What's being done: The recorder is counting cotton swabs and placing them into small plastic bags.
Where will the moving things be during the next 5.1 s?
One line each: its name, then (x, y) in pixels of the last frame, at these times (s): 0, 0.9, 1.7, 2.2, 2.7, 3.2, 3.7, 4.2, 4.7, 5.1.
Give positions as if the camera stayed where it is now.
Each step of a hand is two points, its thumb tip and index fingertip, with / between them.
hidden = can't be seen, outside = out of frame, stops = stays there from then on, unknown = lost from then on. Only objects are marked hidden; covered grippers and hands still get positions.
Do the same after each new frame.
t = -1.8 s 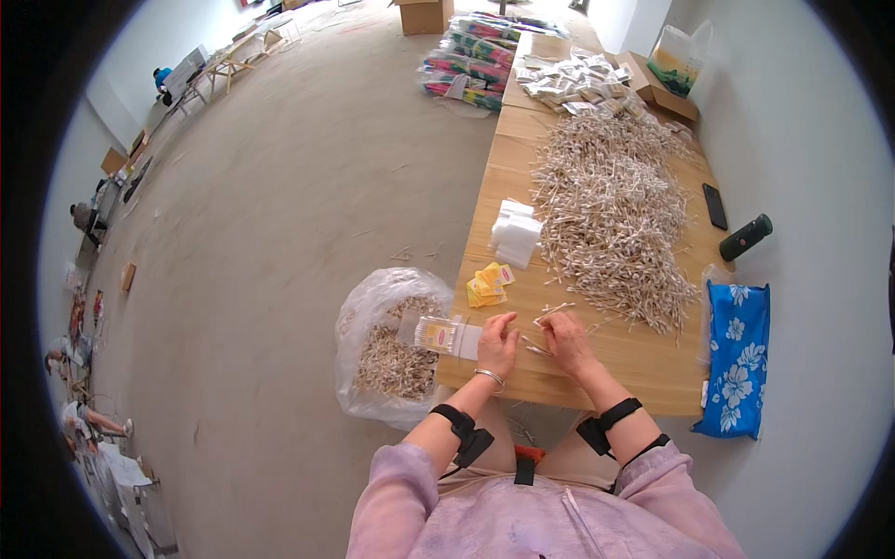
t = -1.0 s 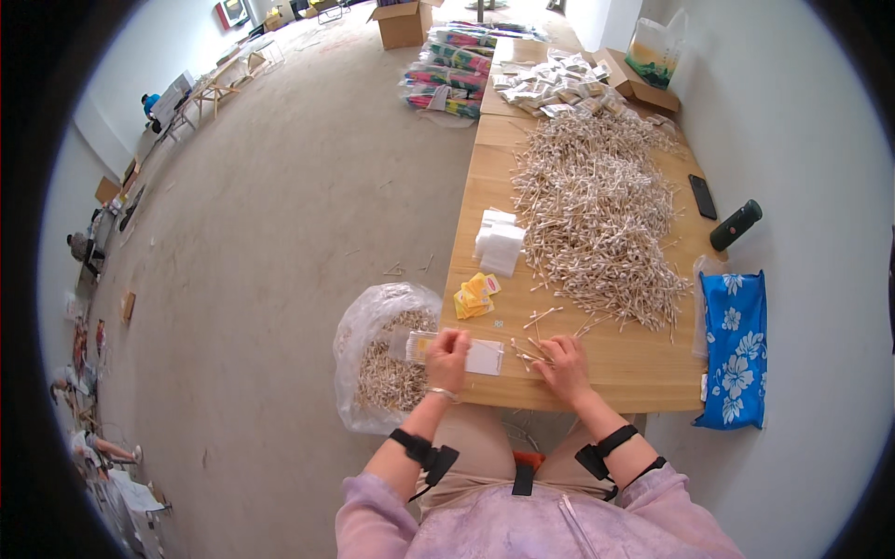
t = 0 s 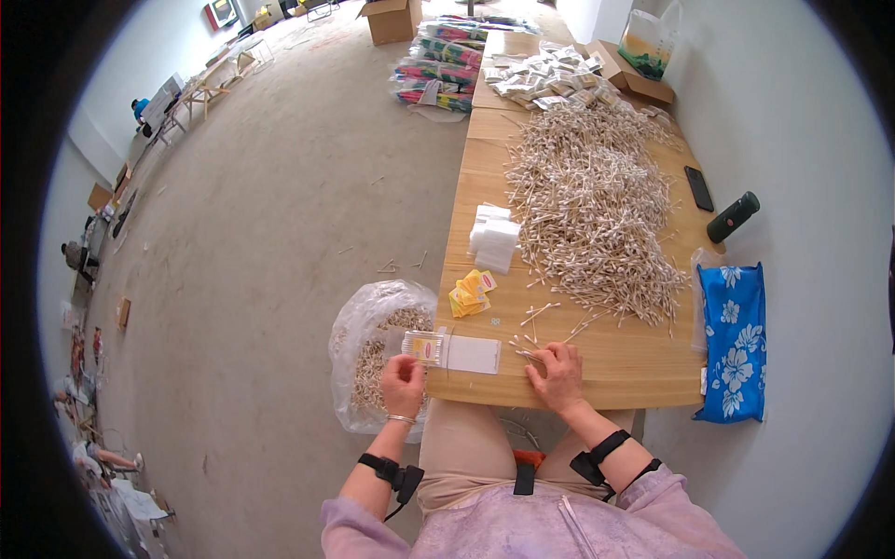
left hand: (417, 366)/(409, 360) (497, 345)/(496, 332) (509, 354)/(508, 358) (514, 372)/(508, 365) (516, 368)/(520, 348) (519, 369)/(519, 355) (518, 364)/(520, 342) (525, 355)/(526, 341) (527, 362)/(526, 333) (530, 364)/(532, 338)
right hand: (530, 370)/(536, 357) (528, 367)/(532, 364) (526, 376)/(527, 374) (534, 375)/(540, 365) (537, 349)/(536, 335) (527, 341)/(529, 328) (566, 336)/(563, 329) (594, 347)/(596, 343) (547, 363)/(544, 350) (565, 347)/(557, 335)

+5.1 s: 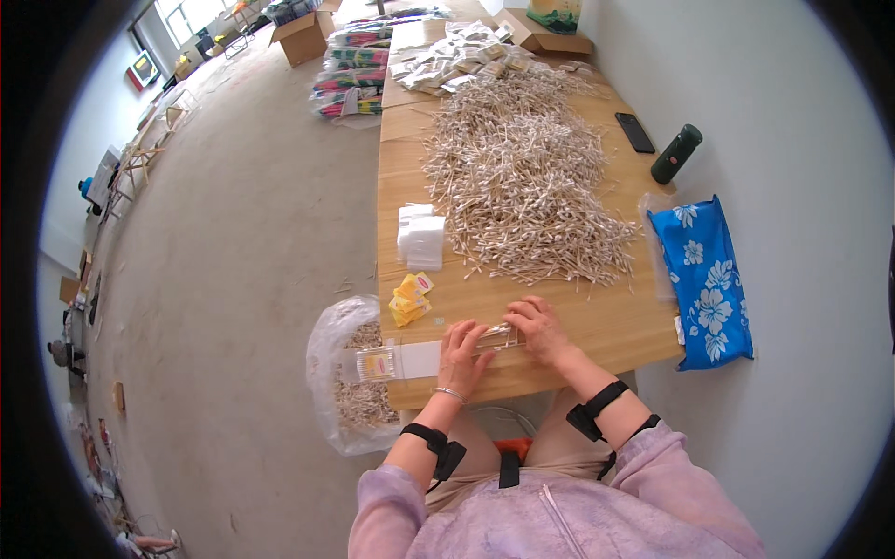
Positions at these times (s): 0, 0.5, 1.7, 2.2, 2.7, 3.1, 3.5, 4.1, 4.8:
small bunch of cotton swabs: (495, 337) (490, 332) (496, 337) (486, 344) stops
left hand: (489, 354)/(483, 328) (488, 354)/(484, 346) (488, 351)/(484, 332) (473, 343)/(462, 317) (448, 338)/(445, 319) (448, 338)/(445, 320) (444, 338)/(441, 320) (446, 334)/(446, 317) (484, 350)/(474, 322)
right hand: (521, 328)/(509, 318) (559, 325)/(559, 322) (549, 289)/(550, 288) (497, 327)/(495, 321) (479, 375)/(489, 327) (477, 377)/(488, 326) (490, 353)/(501, 310) (496, 330)/(502, 303) (557, 307)/(561, 299)

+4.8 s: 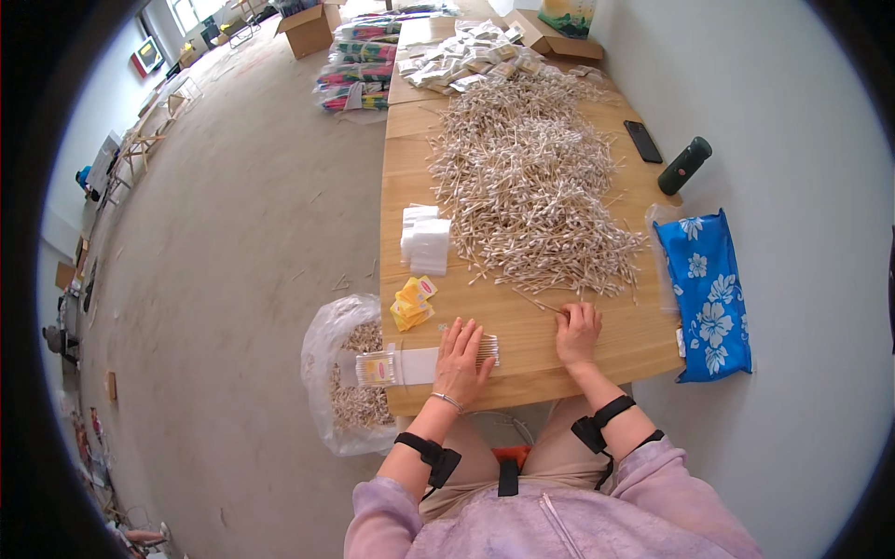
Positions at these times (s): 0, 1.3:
single cotton swab: (554, 310) (442, 365)
left hand: (488, 356)/(479, 328) (437, 350)/(438, 347)
right hand: (562, 315)/(567, 307) (448, 364)/(444, 368)

